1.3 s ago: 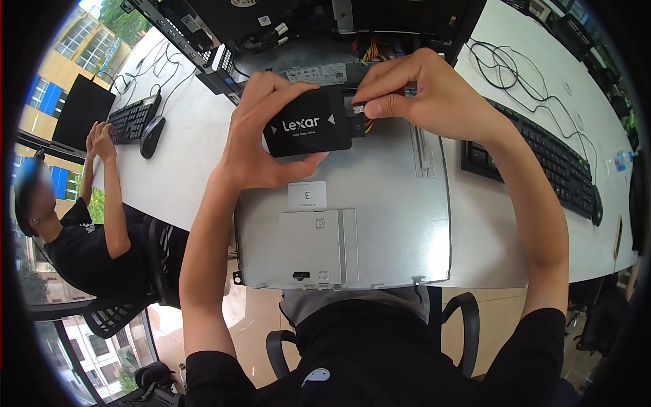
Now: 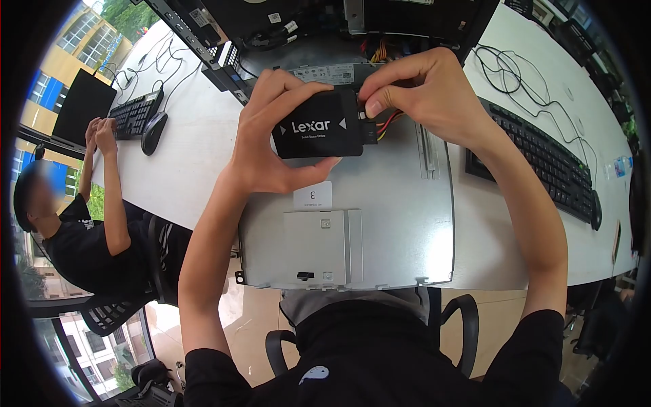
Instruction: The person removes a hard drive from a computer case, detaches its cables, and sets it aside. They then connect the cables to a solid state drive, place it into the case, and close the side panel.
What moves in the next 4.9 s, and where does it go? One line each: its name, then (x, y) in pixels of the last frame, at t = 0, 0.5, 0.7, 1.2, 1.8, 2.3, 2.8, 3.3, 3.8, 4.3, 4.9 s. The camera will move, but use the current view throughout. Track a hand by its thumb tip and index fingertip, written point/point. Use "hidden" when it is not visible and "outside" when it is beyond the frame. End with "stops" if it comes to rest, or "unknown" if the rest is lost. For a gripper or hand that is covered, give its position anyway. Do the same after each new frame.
black Lexar solid state drive: (317, 124) (314, 121) (309, 117) (302, 75) (287, 63) (287, 61) (290, 67) (290, 67) (290, 67) (290, 67) hidden
SATA cable with black connector: (365, 110) (364, 105) (361, 100) (357, 66) (336, 66) (336, 66) (336, 66) (336, 66) (336, 66) (336, 66) hidden
metal computer case side panel: (348, 203) (348, 203) (348, 203) (348, 203) (348, 203) (348, 203) (348, 203) (348, 203) (339, 196) (326, 203) (304, 49)
left hand: (320, 149)/(326, 87) (325, 146)/(327, 84) (322, 141)/(323, 84) (295, 104)/(316, 75) (259, 93)/(287, 57) (306, 86)/(285, 65) (307, 114)/(291, 76) (304, 268)/(309, 226) (286, 276)/(311, 271) (240, 269)/(262, 268) (117, 60)/(103, 9)
right hand: (373, 104)/(360, 98) (369, 100)/(359, 97) (363, 100)/(357, 95) (391, 51)/(384, 43) outside outside outside unknown

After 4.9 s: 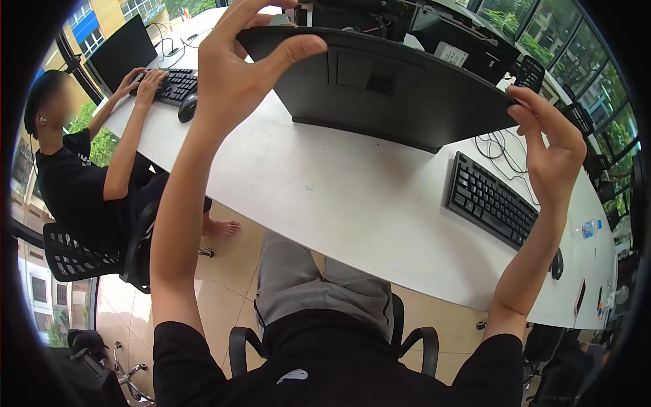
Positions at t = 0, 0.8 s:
metal computer case side panel: (374, 90) (378, 76)
left hand: (311, 38)/outside outside
right hand: (514, 108)/(510, 87) (507, 74)/(503, 59)

